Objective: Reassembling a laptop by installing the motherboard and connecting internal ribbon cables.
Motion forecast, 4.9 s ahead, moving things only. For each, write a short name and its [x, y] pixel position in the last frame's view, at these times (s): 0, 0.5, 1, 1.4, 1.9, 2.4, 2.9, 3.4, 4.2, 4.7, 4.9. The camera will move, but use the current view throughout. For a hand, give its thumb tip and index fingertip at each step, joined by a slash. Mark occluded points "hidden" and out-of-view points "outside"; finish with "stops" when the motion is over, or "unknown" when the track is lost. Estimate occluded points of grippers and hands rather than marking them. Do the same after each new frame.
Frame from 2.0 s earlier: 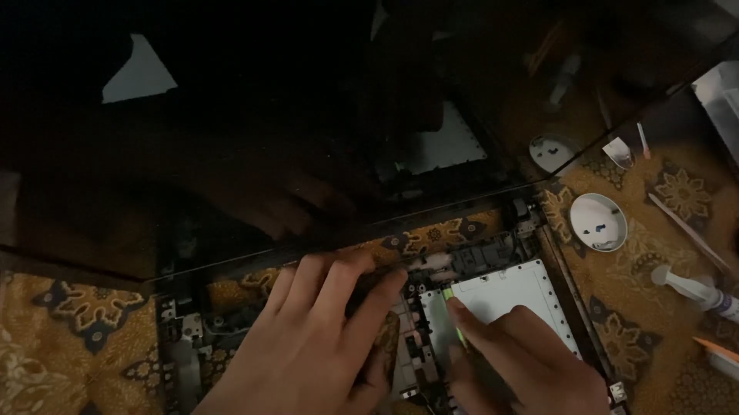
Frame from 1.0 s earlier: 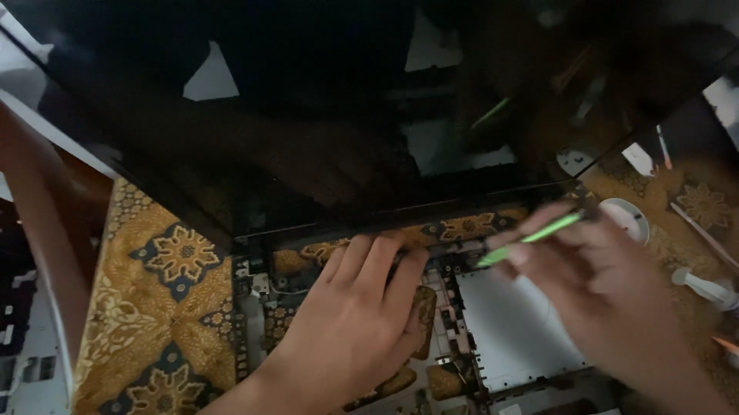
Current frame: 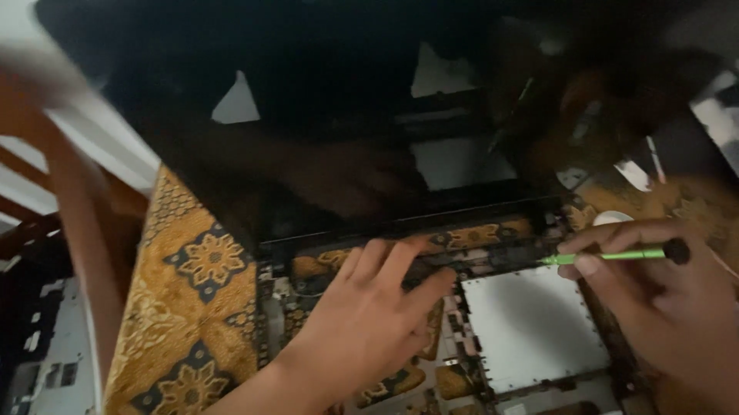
green screwdriver: [612, 256] [673, 238] [667, 236] [670, 244] [663, 278] [683, 280] [711, 263] [686, 261] [690, 270] [704, 285] [688, 307]
open black laptop chassis with screen: [404, 213] [404, 213] [404, 213] [404, 213] [413, 209] [416, 205] [432, 188] [429, 191] [423, 195] [431, 199] [430, 201]
left hand: [417, 316]/[445, 282] [422, 313]/[448, 265] [421, 317]/[445, 264] [427, 295]/[437, 255] [214, 205]/[132, 186] [201, 191]/[223, 165] [217, 142]/[257, 118] [219, 150]/[243, 190] [270, 166]/[274, 166] [283, 224]/[238, 171] [275, 247]/[233, 204]
right hand: [592, 261]/[610, 246] [622, 232]/[616, 243] [604, 241]/[597, 242] [611, 257]/[600, 249] [567, 275]/[581, 264] [581, 281]/[575, 274] [582, 266]/[584, 289] [576, 267]/[578, 283] [580, 268]/[582, 269] [608, 269]/[611, 267] [624, 293]/[630, 287]

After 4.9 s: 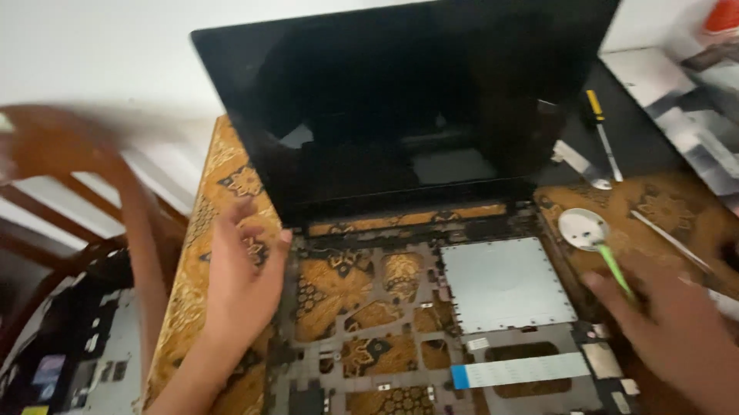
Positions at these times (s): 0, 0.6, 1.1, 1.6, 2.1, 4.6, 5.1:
green screwdriver: [615, 271] [597, 293] [610, 307] stops
blue laptop motherboard: [722, 75] [722, 75] [722, 75] [722, 75] [722, 75] [722, 75] outside
left hand: [284, 236]/[254, 205] [284, 271]/[291, 254] [304, 278]/[319, 265] [268, 271]/[273, 240] [300, 247]/[264, 208] [305, 246]/[267, 203] [305, 251]/[267, 210]
right hand: [592, 277]/[603, 275] [619, 300]/[606, 295] [605, 338]/[608, 317] [581, 358]/[585, 320] [571, 354]/[568, 334] outside outside

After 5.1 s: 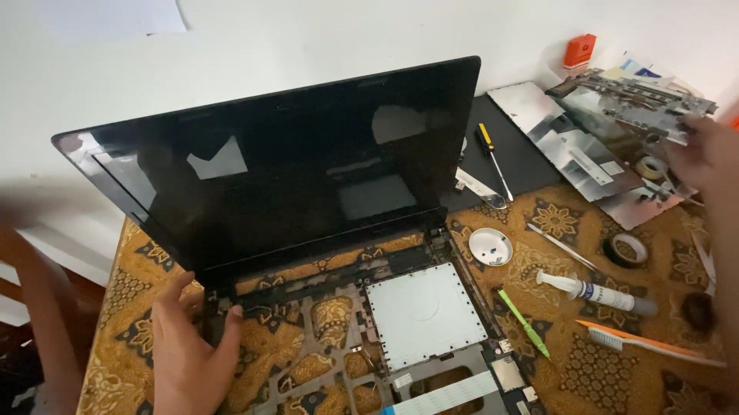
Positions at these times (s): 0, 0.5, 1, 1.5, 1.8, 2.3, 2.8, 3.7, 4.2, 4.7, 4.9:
blue laptop motherboard: [641, 101] [635, 129] [626, 177] [344, 316] [330, 339] [331, 332] [371, 284] [339, 306] [345, 306] [345, 314] [344, 331]
left hand: [238, 309]/[193, 274] [239, 311]/[195, 275] [233, 314]/[193, 280] [213, 312]/[226, 294] [212, 323]/[235, 328] [235, 339]/[249, 317] [145, 324]/[194, 308] [249, 347]/[256, 319] [245, 350]/[247, 309] [233, 360]/[218, 337] [221, 366]/[214, 344]

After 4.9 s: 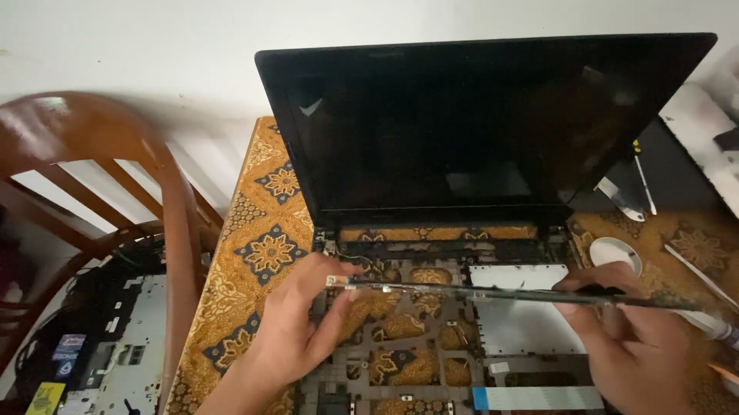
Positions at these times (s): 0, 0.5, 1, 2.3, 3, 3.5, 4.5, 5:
blue laptop motherboard: [491, 293] [492, 303] [442, 325] [418, 327] [414, 327] [414, 326] [457, 327] [405, 314]
left hand: [349, 295]/[349, 273] [333, 294]/[337, 270] [325, 295]/[344, 280] [306, 305]/[321, 290] [312, 304]/[325, 285] [313, 310]/[320, 294] [299, 292]/[296, 306] [282, 297]/[303, 296]
right hand: [567, 299]/[566, 293] [569, 306]/[571, 285] [561, 319]/[547, 295] [517, 345]/[519, 279] [502, 328]/[495, 286] [408, 280]/[432, 239] [500, 308]/[516, 253] [463, 294]/[486, 246]

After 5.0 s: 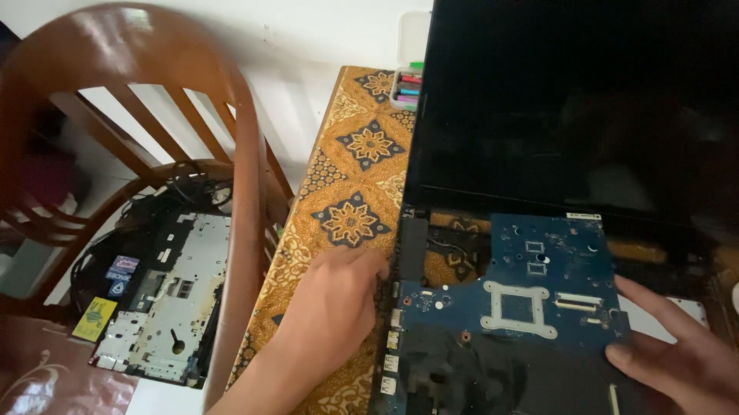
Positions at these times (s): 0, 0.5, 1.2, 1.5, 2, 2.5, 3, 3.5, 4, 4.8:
blue laptop motherboard: [506, 332] [514, 338] [565, 330] [539, 345] [506, 356] [501, 360] [499, 363] [494, 361] [486, 366] [487, 359]
left hand: [355, 279]/[378, 282] [356, 287]/[376, 289] [355, 283]/[378, 281] [344, 294]/[384, 276] [350, 279]/[388, 273] [362, 281]/[392, 279] [424, 303]/[393, 275] [419, 293]/[391, 275] [419, 297]/[390, 281] [482, 326]/[464, 274]
right hand: [609, 335]/[617, 272] [512, 275]/[562, 220] [646, 347]/[667, 275] [640, 360]/[651, 290] [610, 361]/[617, 291] [521, 359]/[569, 269] [496, 354]/[535, 279] [580, 380]/[588, 307] [581, 374]/[579, 329] [579, 384]/[578, 345]

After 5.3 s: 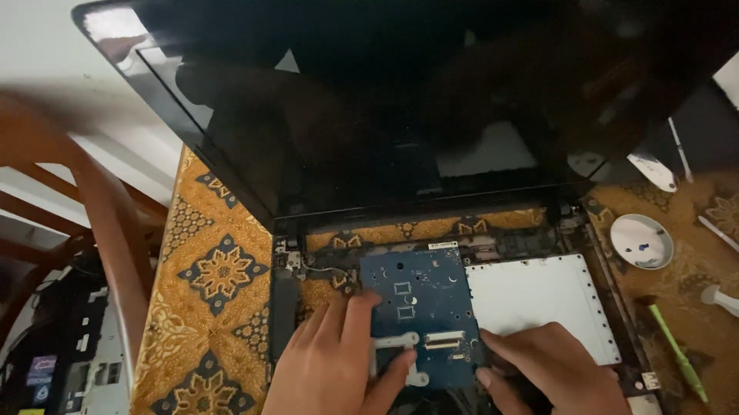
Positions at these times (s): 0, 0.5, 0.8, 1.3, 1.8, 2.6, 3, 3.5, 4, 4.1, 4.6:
left hand: [415, 349]/[383, 301] [411, 349]/[378, 310] [408, 353]/[373, 329] [411, 351]/[410, 288] [405, 345]/[410, 292] outside/[476, 364] outside/[483, 408] outside/[511, 408] outside outside outside
right hand: [481, 368]/[473, 333] [482, 380]/[475, 350] [484, 372]/[474, 329] [483, 381]/[476, 323] [482, 379]/[474, 338] outside/[518, 360] outside/[526, 395] outside/[530, 414] outside/[529, 409] stops

